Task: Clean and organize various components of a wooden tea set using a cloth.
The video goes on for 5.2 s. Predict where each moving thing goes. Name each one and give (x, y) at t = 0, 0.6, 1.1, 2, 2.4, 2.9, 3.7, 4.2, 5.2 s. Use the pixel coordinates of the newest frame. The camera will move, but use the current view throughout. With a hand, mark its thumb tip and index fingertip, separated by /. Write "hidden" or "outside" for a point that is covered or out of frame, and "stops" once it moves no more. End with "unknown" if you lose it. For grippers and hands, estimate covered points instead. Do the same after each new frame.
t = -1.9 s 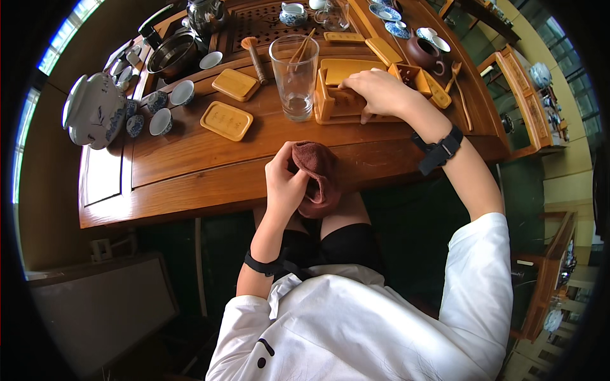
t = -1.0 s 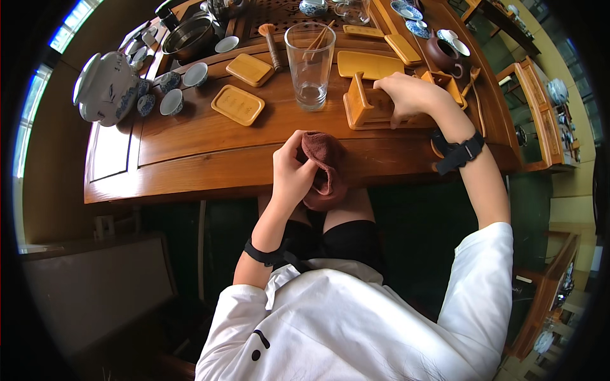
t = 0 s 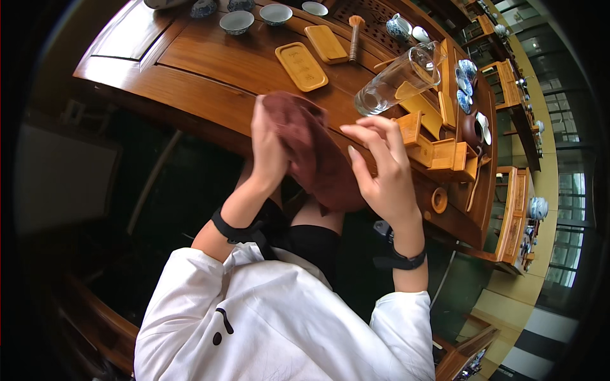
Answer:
reddish-brown cloth: (310, 150) (234, 96) (270, 108) (283, 103) (288, 108) (260, 93) (285, 116) (280, 120) (256, 96)
inscribed bamboo coaster: (301, 67) (299, 74) (297, 81) (305, 85) (308, 87) (315, 115) (303, 91) (307, 95) (326, 127)
left hand: (286, 115)/(285, 103) (283, 85)/(281, 61) (313, 121)/(320, 108) (302, 116)/(311, 104) (309, 130)/(319, 116) (290, 92)/(296, 74) (292, 136)/(307, 122) (307, 142)/(318, 132) (289, 99)/(299, 84)
right hand: (354, 151)/(351, 128) (304, 104)/(330, 63) (308, 136)/(357, 98) (302, 133)/(363, 98) (309, 137)/(364, 100) (302, 137)/(359, 101) (311, 140)/(352, 101) (310, 137)/(353, 101) (313, 151)/(359, 105)

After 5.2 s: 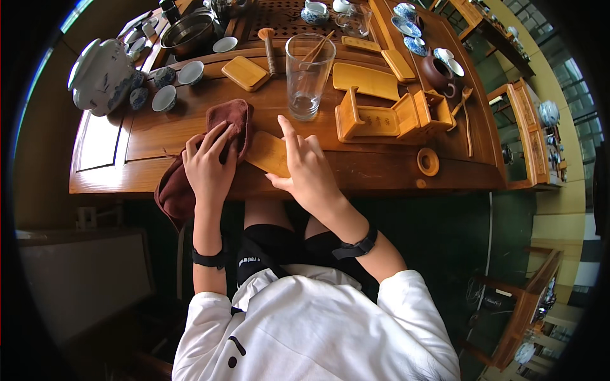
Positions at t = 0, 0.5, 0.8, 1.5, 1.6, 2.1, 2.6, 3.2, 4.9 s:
reddish-brown cloth: (202, 157) (204, 158) (204, 158) (206, 158) (207, 157) (205, 157) (206, 153) (205, 155) (250, 168)
inscribed bamboo coaster: (268, 153) (409, 106) (388, 102) (375, 117) (373, 118) (358, 126) (369, 125) stops
wooden ring-shaped tea funnel: (428, 162) (428, 162) (428, 162) (428, 162) (428, 162) (428, 162) (428, 162) (435, 161) (447, 150)
right hand: (272, 178)/(284, 118) (411, 134)/(424, 59) (398, 121)/(386, 59) (381, 132)/(360, 80) (379, 133)/(359, 80) (367, 142)/(352, 85) (426, 142)/(454, 106) (422, 167)/(453, 142) (450, 149)/(450, 144)

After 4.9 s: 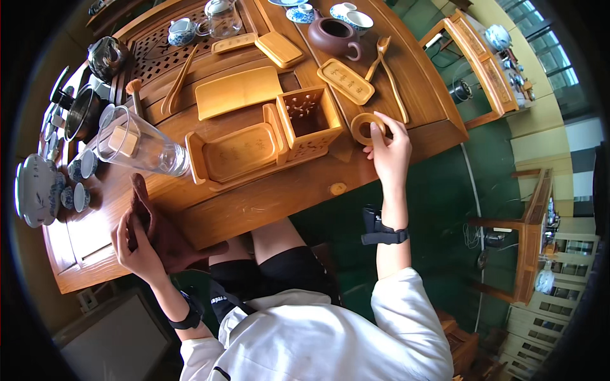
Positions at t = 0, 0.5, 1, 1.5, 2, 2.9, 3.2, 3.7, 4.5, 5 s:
reddish-brown cloth: (164, 233) (169, 231) (167, 228) (168, 225) (167, 225) (170, 225) (166, 225) (114, 271) (154, 217) (159, 215)
long thin bamboo tea pick: (394, 88) (394, 88) (405, 81) (378, 87) (332, 87) (320, 82) stops
wooden tea scoop: (378, 57) (378, 57) (378, 57) (378, 57) (380, 55) (382, 52) (403, 68) (344, 149) (177, 224) (176, 225)
left hand: (133, 220)/(126, 212) (138, 215)/(132, 207) (143, 212)/(136, 204) (146, 211)/(140, 203) (146, 211)/(141, 203) (147, 211)/(142, 204) (135, 213)/(136, 205) (77, 284)/(70, 256) (160, 221)/(146, 210) (157, 218)/(147, 206)
right hand: (375, 124)/(375, 116) (401, 108)/(423, 95) (432, 100)/(437, 95) (449, 47)/(443, 31) (344, 56)/(342, 49) (377, 75)/(380, 69) (403, 77)/(411, 75) (374, 209)/(376, 176) (214, 228)/(198, 229) (216, 232)/(206, 234)

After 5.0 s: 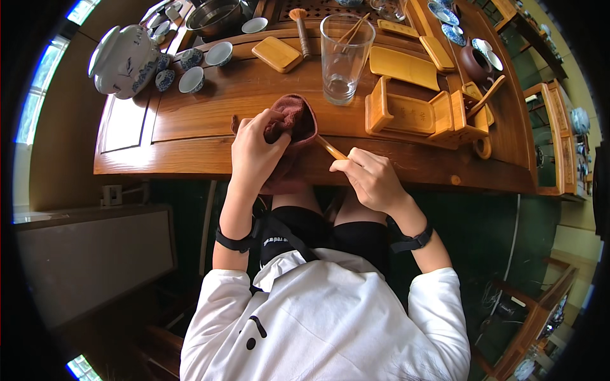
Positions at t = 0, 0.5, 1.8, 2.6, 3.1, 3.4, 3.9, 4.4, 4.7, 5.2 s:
reddish-brown cloth: (288, 131) (279, 135) (283, 130) (277, 153) (280, 165) (283, 169) (259, 152) (263, 144) stops
wooden tea scoop: (323, 143) (316, 136) (313, 138) (311, 138) (310, 136) (310, 135) (306, 136) (531, 108) (532, 80) (518, 73)
left hand: (286, 133)/(279, 118) (270, 116)/(261, 104) (291, 117)/(280, 107) (292, 122)/(284, 107) (286, 120)/(283, 105) (276, 112)/(279, 105) (250, 100)/(243, 99) (252, 104)/(246, 101) stops
right hand: (347, 170)/(340, 167) (345, 172)/(339, 168) (343, 163)/(334, 162) (341, 167)/(333, 165) (341, 166)/(333, 164) (341, 165)/(333, 164) (348, 160)/(334, 143) (509, 155)/(510, 127) (512, 115)/(518, 93) (504, 99)/(509, 76)

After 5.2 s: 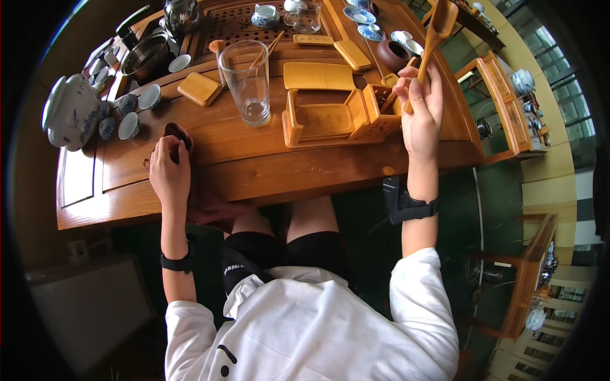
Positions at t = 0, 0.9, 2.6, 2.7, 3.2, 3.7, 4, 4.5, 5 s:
reddish-brown cloth: (197, 181) (195, 183) (201, 186) (205, 186) (180, 197) (164, 153) (179, 169) (143, 183) (196, 182)
wooden tea scoop: (428, 50) (422, 77) (406, 86) stops
inscribed bamboo coaster: hidden hidden (401, 93) (408, 94) (455, 165) (231, 171) (223, 171) (212, 171) (215, 145)
left hand: (181, 143)/(176, 144) (178, 144)/(174, 144) (193, 164)/(188, 147) (194, 162)/(190, 144) (140, 161)/(132, 152) (168, 169)/(149, 165) (224, 174)/(223, 166) (191, 162)/(188, 156) (250, 170)/(239, 164)
right hand: (417, 79)/(421, 56) (421, 67)/(422, 52) (394, 106)/(411, 90) (403, 104)/(420, 96) (463, 185)/(468, 165) (240, 194)/(249, 152) (235, 184)/(238, 147) (224, 187)/(223, 149) (245, 168)/(251, 139)

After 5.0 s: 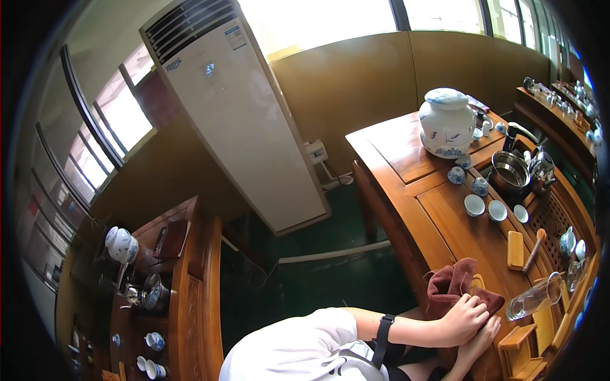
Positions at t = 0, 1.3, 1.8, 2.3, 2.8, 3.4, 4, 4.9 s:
reddish-brown cloth: (456, 288) (450, 278) (442, 245) (454, 249) stops
inscribed bamboo coaster: (479, 285) (475, 286) (476, 301) (502, 369) (525, 357) (520, 355) stops
left hand: (475, 325)/(479, 316) (469, 309)/(477, 304) (469, 268)/(474, 261) (466, 257)/(467, 250) (465, 254)/(466, 248) (465, 260)/(468, 255) stops
right hand: (471, 319)/(492, 311) (463, 322)/(487, 318) (462, 320)/(488, 313) outside/(517, 380) outside/(541, 359) (511, 377)/(534, 356) (529, 345)/(529, 345) unknown

